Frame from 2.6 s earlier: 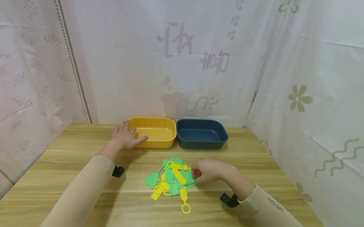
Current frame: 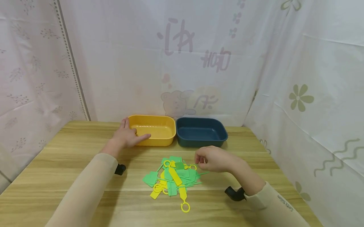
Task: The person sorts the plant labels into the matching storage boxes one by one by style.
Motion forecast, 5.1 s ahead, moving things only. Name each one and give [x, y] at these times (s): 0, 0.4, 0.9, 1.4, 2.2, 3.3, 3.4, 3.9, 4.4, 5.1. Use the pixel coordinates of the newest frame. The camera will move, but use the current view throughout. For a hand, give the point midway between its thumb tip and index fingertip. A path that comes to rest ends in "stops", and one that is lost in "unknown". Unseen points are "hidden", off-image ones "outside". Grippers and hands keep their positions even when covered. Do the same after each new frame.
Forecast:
green plant label: [180, 166] [179, 159] [181, 147] [191, 127] [200, 118] [199, 123] [198, 123] [196, 135] stops
right hand: [206, 165] [204, 159] [205, 149] [210, 134] [217, 125] [216, 129] [216, 129] [214, 130] [206, 134] [197, 145]

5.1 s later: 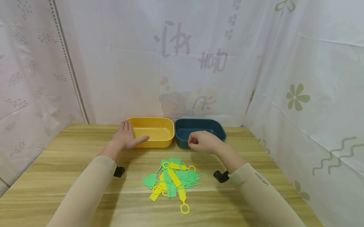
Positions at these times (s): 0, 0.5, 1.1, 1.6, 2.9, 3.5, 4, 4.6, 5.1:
green plant label: hidden hidden hidden hidden [177, 163] [178, 160] [179, 152] [185, 136] [196, 125]
right hand: [196, 146] [187, 162] [188, 166] [188, 167] [191, 164] [192, 161] [193, 154] [199, 139] [209, 129]

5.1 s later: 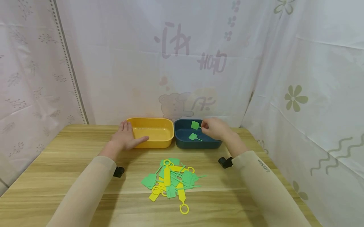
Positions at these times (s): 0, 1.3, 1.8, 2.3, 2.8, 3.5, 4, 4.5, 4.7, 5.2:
green plant label: [196, 125] [199, 138] stops
green plant label: hidden hidden hidden hidden hidden [170, 169] [172, 162] [178, 142] [180, 136] [188, 129]
right hand: [208, 129] [208, 132] [196, 145] [190, 156] [191, 169] [191, 162] [193, 156] [199, 141] [201, 137] [208, 132]

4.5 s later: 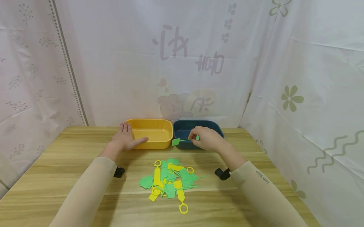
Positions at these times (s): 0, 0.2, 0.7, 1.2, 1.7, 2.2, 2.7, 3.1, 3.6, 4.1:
green plant label: [177, 142] [179, 136] [186, 130] [195, 131] [200, 136] stops
right hand: [197, 141] [199, 137] [206, 132] [212, 133] [214, 135] [206, 137] [193, 144] [187, 155] [190, 174] [190, 174]

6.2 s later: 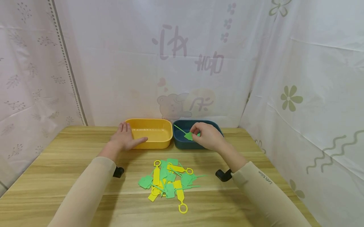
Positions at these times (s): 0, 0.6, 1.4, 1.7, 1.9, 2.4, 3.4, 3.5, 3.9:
green plant label: [188, 136] [199, 132] [201, 136] stops
right hand: [198, 135] [209, 131] [218, 133] [218, 133] [215, 134] [201, 139] [170, 172] [169, 175] [169, 176]

